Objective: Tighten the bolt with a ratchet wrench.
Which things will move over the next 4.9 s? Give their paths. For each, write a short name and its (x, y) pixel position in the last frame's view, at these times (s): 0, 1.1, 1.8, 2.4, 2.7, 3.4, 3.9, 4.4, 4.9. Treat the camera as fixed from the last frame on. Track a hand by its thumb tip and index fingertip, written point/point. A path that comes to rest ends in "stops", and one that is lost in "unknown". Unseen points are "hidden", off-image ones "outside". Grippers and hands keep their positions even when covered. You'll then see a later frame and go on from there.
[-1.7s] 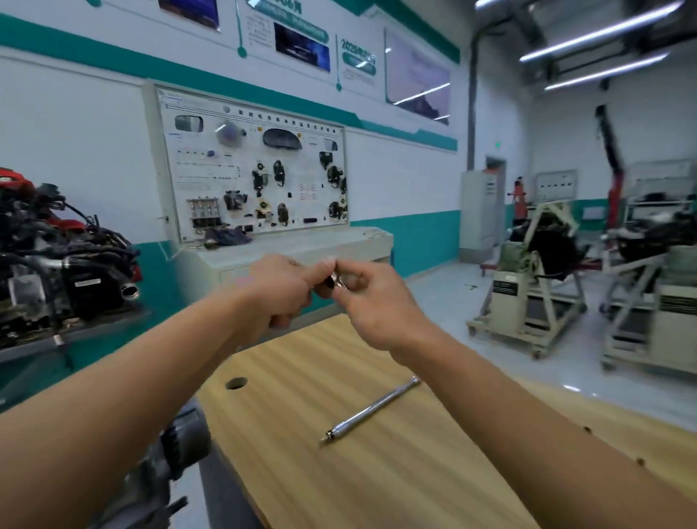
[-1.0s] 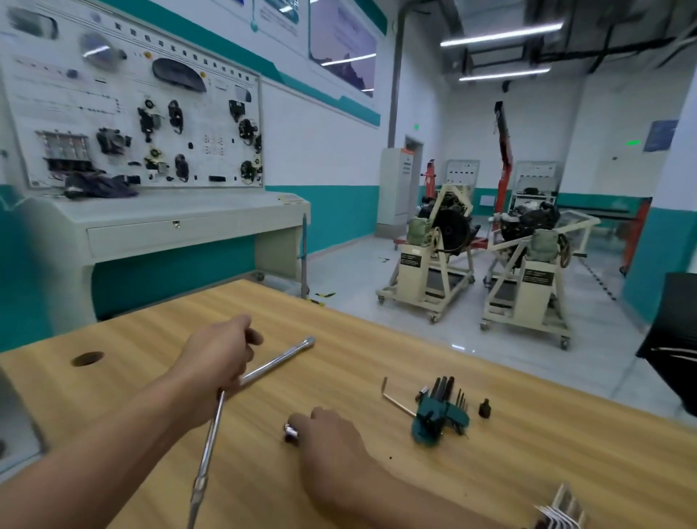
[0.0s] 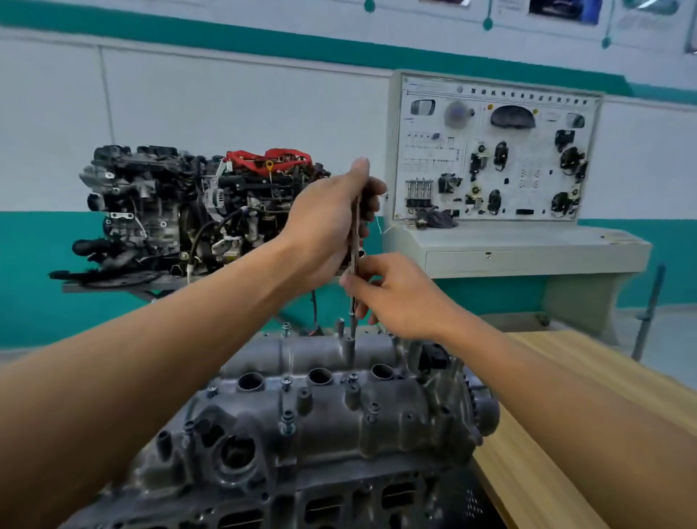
chrome extension bar with bit socket: (355, 256) (366, 299) stops
left hand: (364, 162)/(383, 193) (379, 286)/(370, 278) (383, 282)/(373, 275) (384, 276)/(377, 273) (374, 271)/(378, 271) (375, 272)/(367, 271) (380, 280)/(371, 280) (374, 283)/(370, 280) (383, 292)/(368, 289)
right hand: (342, 273)/(350, 296) (360, 314)/(356, 323) (357, 320)/(364, 322) (358, 321)/(359, 327) (358, 318)/(352, 322) (354, 319)/(355, 320) (351, 319)/(358, 325) (356, 317)/(348, 323) (351, 323)/(358, 325)

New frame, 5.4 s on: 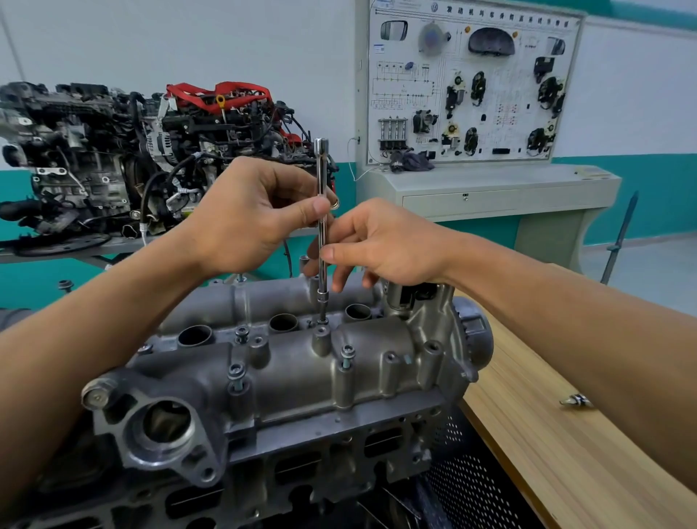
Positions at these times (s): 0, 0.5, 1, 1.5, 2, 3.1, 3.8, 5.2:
left hand: (331, 206)/(335, 204) (347, 207)/(332, 220) (344, 243)/(337, 252) (340, 236)/(324, 250) (348, 258)/(338, 260) (336, 264)/(333, 257) (341, 269)/(332, 261) (328, 267)/(330, 266)
right hand: (324, 252)/(315, 264) (314, 263)/(327, 265) (320, 189)/(306, 194) (306, 182)/(331, 207) (318, 197)/(332, 215) (305, 212)/(333, 213) (303, 207)/(325, 217) (305, 201)/(294, 208)

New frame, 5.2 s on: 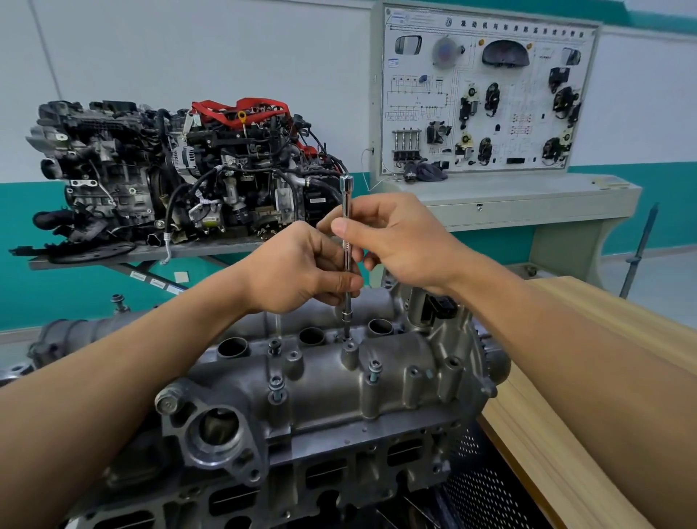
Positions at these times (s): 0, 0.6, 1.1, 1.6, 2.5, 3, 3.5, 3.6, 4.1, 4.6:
chrome extension bar with bit socket: (346, 256) (355, 256) (345, 257) (347, 259) (343, 257) (332, 223) (272, 253) (276, 249) (272, 259) (276, 259)
left hand: (354, 285)/(357, 285) (373, 285)/(351, 292) (356, 287)/(365, 283) (370, 310)/(355, 306) (352, 311)/(353, 307) (346, 275)/(338, 278) (290, 297)/(274, 304) (294, 295)/(277, 303) (290, 309)/(268, 321) (285, 290)/(292, 295)
right hand: (335, 226)/(325, 232) (345, 232)/(361, 237) (344, 214)/(331, 220) (331, 216)/(349, 234) (341, 237)/(345, 254) (320, 198)/(325, 222) (266, 222)/(258, 240) (271, 219)/(263, 238) (263, 235)/(259, 257) (269, 230)/(266, 240)

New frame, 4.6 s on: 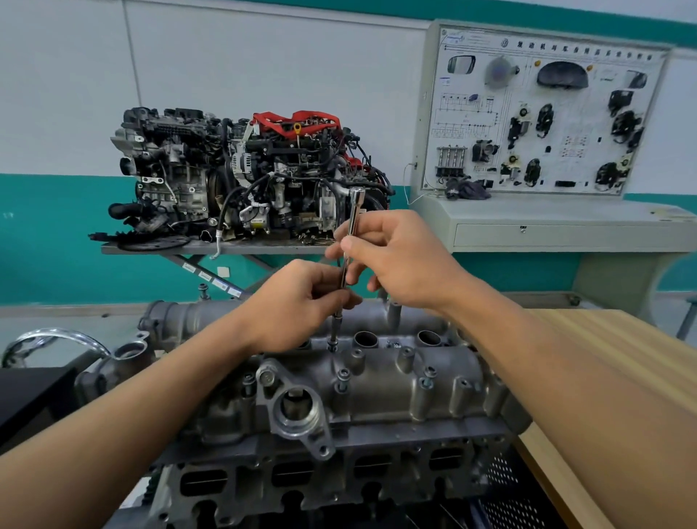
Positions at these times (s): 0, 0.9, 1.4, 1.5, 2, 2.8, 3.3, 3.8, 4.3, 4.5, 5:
chrome extension bar with bit socket: (345, 267) (340, 267) (342, 270) (341, 269) (340, 269) (333, 271) (328, 271) (319, 254) (252, 256) (258, 261) (258, 265)
left hand: (349, 295)/(354, 300) (356, 287)/(350, 293) (353, 287)/(340, 290) (345, 284)/(340, 291) (336, 280)/(339, 295) (348, 298)/(334, 305) (336, 301)/(334, 303) (328, 286)/(321, 296) (266, 286)/(262, 286) (274, 287)/(269, 288) (272, 295)/(273, 290)
right hand: (343, 241)/(340, 250) (330, 243)/(334, 252) (324, 240)/(351, 244) (319, 235)/(346, 239) (334, 235)/(344, 236) (320, 238)/(333, 254) (316, 238)/(318, 252) (306, 224)/(309, 248) (249, 219)/(249, 247) (257, 220)/(254, 241) (256, 230)/(244, 244)

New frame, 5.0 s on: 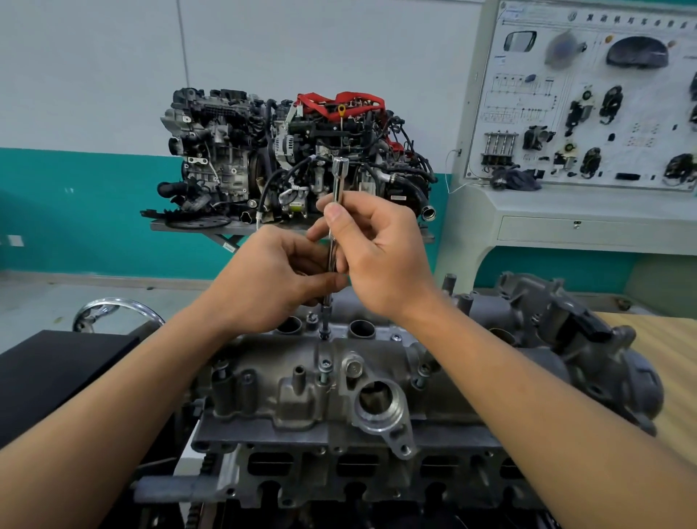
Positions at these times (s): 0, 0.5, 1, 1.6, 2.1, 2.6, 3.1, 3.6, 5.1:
chrome extension bar with bit socket: (332, 247) (329, 247) (330, 248) (337, 252) (326, 251) (326, 251) (262, 211) (241, 237) (254, 240)
left hand: (344, 279)/(344, 274) (328, 276)/(345, 279) (335, 265)/(349, 267) (354, 271)/(342, 273) (338, 265)/(347, 273) (340, 294)/(332, 308) (285, 254)/(274, 266) (265, 266)/(252, 281) (267, 256)/(254, 250)
right hand: (334, 209)/(320, 223) (326, 200)/(317, 212) (327, 210)/(320, 220) (312, 219)/(349, 223) (319, 225)/(321, 223) (317, 223)/(330, 242) (266, 180)/(255, 198) (240, 201)/(224, 207) (226, 218)/(266, 219)

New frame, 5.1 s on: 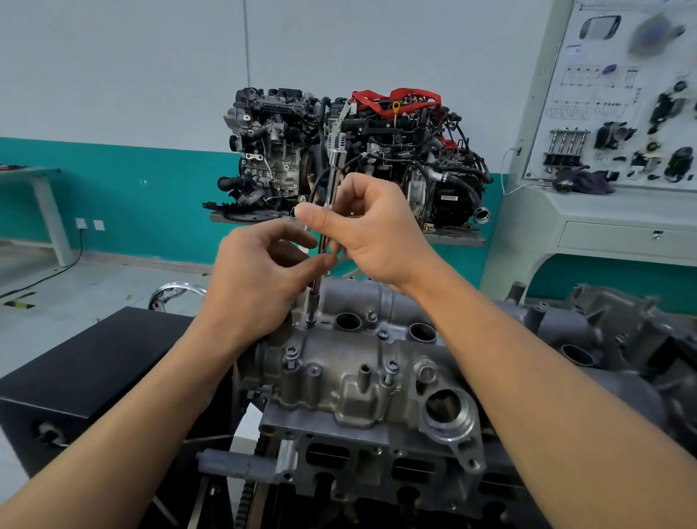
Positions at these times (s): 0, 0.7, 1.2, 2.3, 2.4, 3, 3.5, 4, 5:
chrome extension bar with bit socket: (325, 237) (318, 235) (315, 236) (311, 238) (312, 238) (319, 206) (348, 227) (665, 223) hidden
left hand: (335, 253)/(322, 246) (324, 253)/(333, 265) (335, 255)/(327, 266) (326, 249)/(325, 273) (326, 251)/(325, 279) (331, 225)/(337, 233) (353, 271)/(329, 299) (621, 311)/(630, 330) unknown
right hand: (300, 214)/(338, 216) (320, 201)/(309, 211) (308, 212)/(315, 212) (309, 212)/(300, 222) (310, 213)/(307, 231) (317, 166)/(310, 200) (361, 191)/(348, 208) outside/(693, 165) unknown

